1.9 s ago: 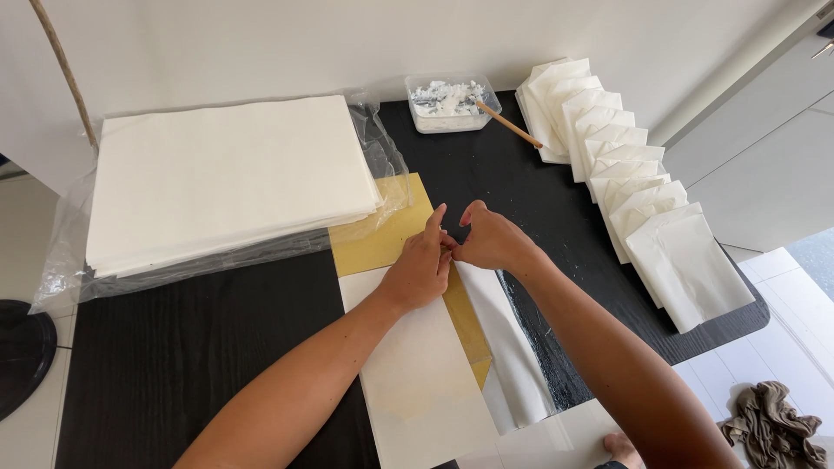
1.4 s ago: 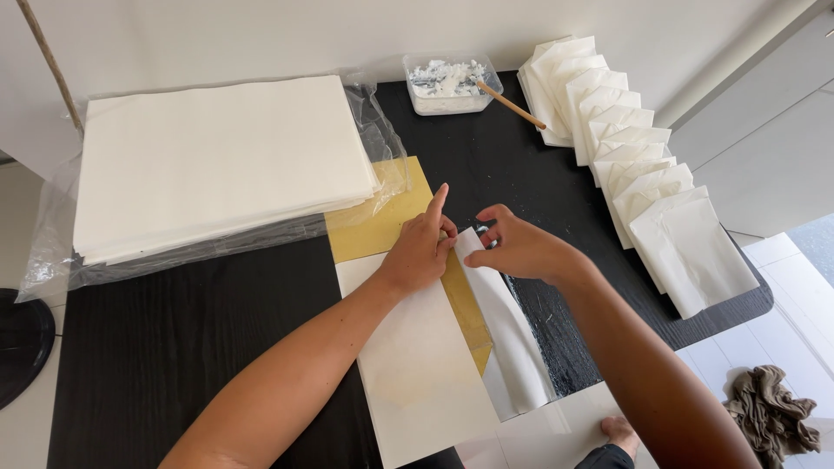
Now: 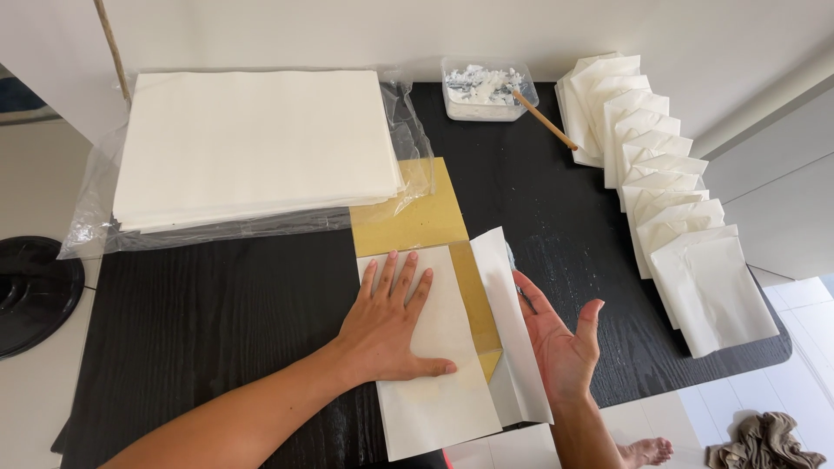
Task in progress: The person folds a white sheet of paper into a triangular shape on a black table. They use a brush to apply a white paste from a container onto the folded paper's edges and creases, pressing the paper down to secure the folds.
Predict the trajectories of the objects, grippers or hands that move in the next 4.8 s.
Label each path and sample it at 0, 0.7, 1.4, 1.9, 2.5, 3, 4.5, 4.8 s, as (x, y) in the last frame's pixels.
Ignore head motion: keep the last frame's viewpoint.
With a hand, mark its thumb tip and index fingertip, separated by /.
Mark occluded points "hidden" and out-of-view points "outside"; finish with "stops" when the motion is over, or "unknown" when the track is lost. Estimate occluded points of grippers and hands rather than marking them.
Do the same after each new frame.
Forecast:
left hand: (456, 369)/(432, 269) (455, 358)/(440, 281) (458, 381)/(445, 281) (461, 381)/(441, 280) (460, 381)/(440, 278) (458, 362)/(436, 280) outside/(488, 434) outside/(454, 409)
right hand: (599, 297)/(510, 274) (600, 301)/(511, 271) (599, 303)/(513, 272) (559, 302)/(485, 280) (462, 257)/(454, 271) (459, 265)/(456, 235) (455, 285)/(438, 253) (469, 379)/(453, 328)

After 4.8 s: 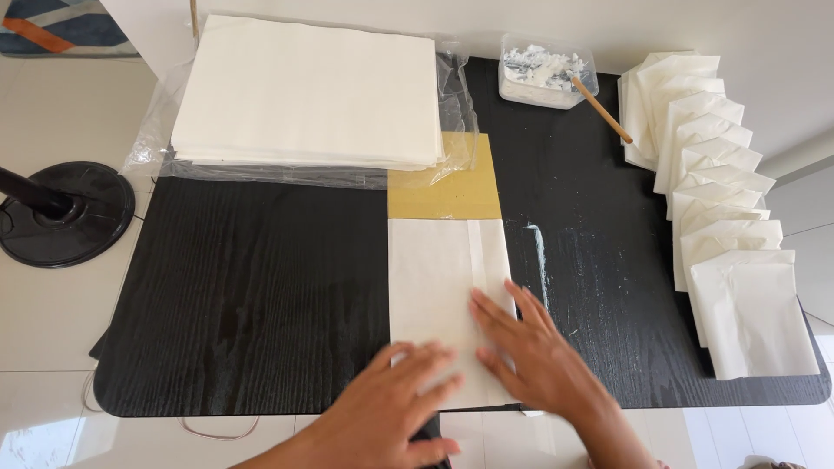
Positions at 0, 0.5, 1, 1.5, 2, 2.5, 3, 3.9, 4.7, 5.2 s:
white paper sheet: (451, 310) (451, 310) (447, 329) (447, 342) (439, 343) (431, 337) stops
yellow cardboard template: (443, 182) (443, 183) (443, 196) (441, 207) (438, 209) stops
left hand: (458, 448)/(459, 378) (440, 420)/(434, 342) (440, 437)/(426, 359) (399, 402)/(426, 373) (409, 361)/(419, 329) (400, 340)/(389, 317) (397, 345)/(412, 342) (419, 359)/(420, 345) (416, 363)/(439, 346) (416, 366)/(428, 343)
right hand: (479, 353)/(472, 302) (476, 426)/(495, 370) (482, 413)/(488, 360) (503, 420)/(492, 363) (467, 399)/(484, 340) (465, 370)/(469, 342) (453, 357)/(465, 331) (478, 357)/(470, 333) (464, 366)/(462, 329) (458, 367)/(449, 331)

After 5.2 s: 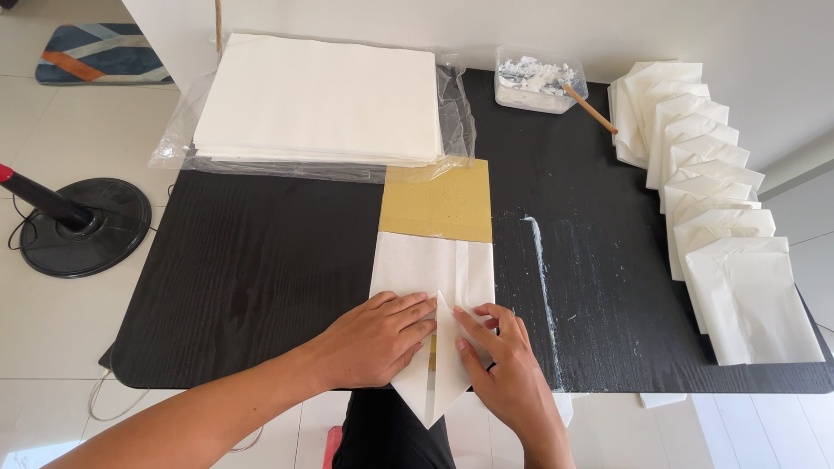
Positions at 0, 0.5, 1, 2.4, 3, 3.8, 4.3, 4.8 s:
white paper sheet: (437, 315) (438, 315) (441, 314) (437, 312) (440, 300) (438, 299) (437, 291) (437, 289)
yellow cardboard template: (437, 201) (438, 199) (440, 198) (438, 193) (440, 187) stops
left hand: (422, 345)/(434, 324) (418, 348)/(446, 324) (429, 343)/(440, 325) (426, 354)/(438, 282) (410, 352)/(423, 307) (429, 393)/(434, 362) (423, 356)/(416, 356) (433, 329)/(424, 304)
right hand: (462, 346)/(454, 312) (470, 351)/(479, 310) (463, 351)/(460, 310) (447, 321)/(440, 285) (482, 348)/(475, 323) (450, 390)/(447, 363) (456, 356)/(454, 350) (445, 332)/(463, 312)

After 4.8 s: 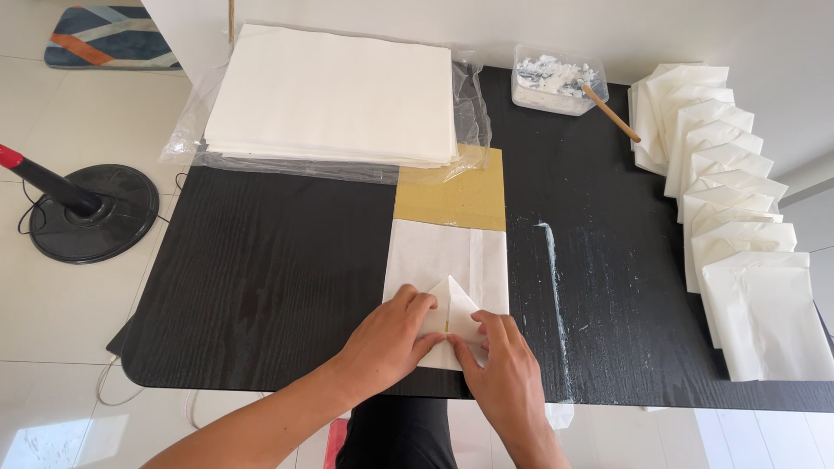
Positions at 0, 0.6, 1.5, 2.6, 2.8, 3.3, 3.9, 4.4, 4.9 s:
left hand: (442, 337)/(433, 311) (442, 332)/(423, 321) (444, 340)/(436, 308) (465, 287)/(465, 290) (454, 308)/(457, 278) (430, 300)/(438, 290) (422, 301)/(425, 301) (406, 326)/(438, 315) (416, 389)/(452, 337)
right hand: (454, 340)/(472, 320) (453, 338)/(472, 317) (455, 339)/(468, 315) (478, 317)/(476, 300) (474, 317)/(473, 300) (476, 319)/(473, 301) (486, 319)/(476, 308) (493, 343)/(460, 323) (493, 372)/(451, 334)

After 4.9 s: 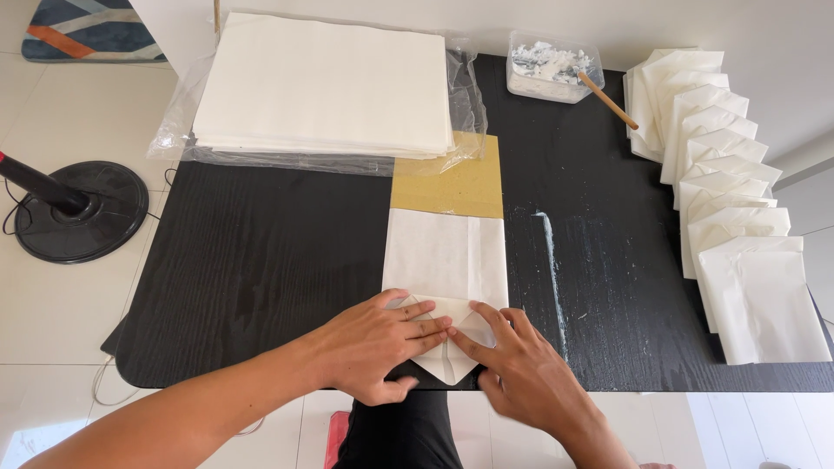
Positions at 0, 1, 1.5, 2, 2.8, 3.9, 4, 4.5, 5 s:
white paper sheet: (446, 289) (448, 281) (451, 286) (466, 279) (471, 253) (466, 255) (466, 256) (462, 254) (453, 256)
wooden-handled brush: (607, 100) (607, 100) (607, 100) (607, 100) (610, 85) (611, 40) (604, 43) (604, 49) (598, 51)
left hand: (416, 384)/(451, 330) (445, 320)/(448, 306) (442, 297)/(437, 296) (461, 295)/(451, 297) (472, 290)/(458, 294) (467, 292)/(457, 296) (466, 292)/(458, 296) (467, 297)/(453, 300) (454, 304)/(449, 307)
right hand: (492, 364)/(450, 328) (457, 325)/(464, 306) (524, 285)/(531, 251) (679, 77)/(691, 71) (622, 104)/(615, 85) (642, 34)/(624, 36) (631, 34)/(614, 36) (603, 45)/(588, 47) (596, 48)/(580, 52)

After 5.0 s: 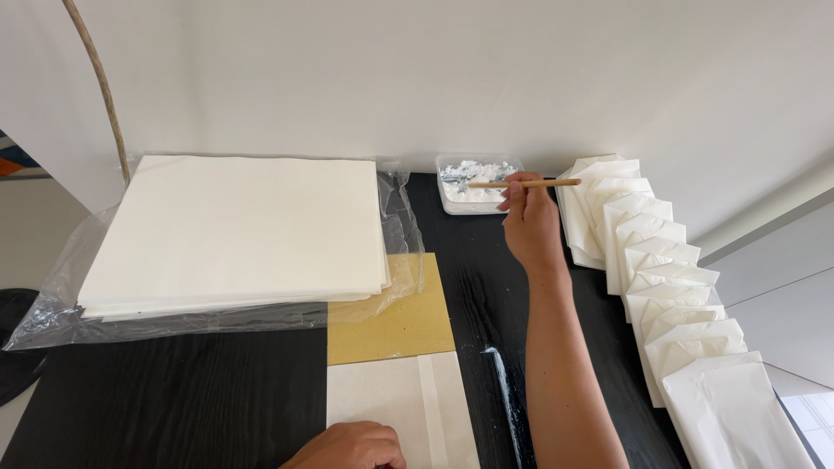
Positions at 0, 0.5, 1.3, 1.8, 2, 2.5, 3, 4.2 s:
white paper sheet: (399, 409) (400, 400) (398, 467) (400, 468) outside outside stops
wooden-handled brush: (521, 184) (527, 182) (659, 259) outside outside outside outside outside
left hand: outside (396, 463)/(397, 459) outside (397, 462)/(395, 462) (397, 458)/(398, 463) (382, 460)/(409, 411) (373, 465)/(407, 437) (383, 433)/(411, 409)
right hand: (518, 183)/(505, 184) (524, 178)/(510, 182) (618, 251)/(630, 257) outside outside outside outside outside

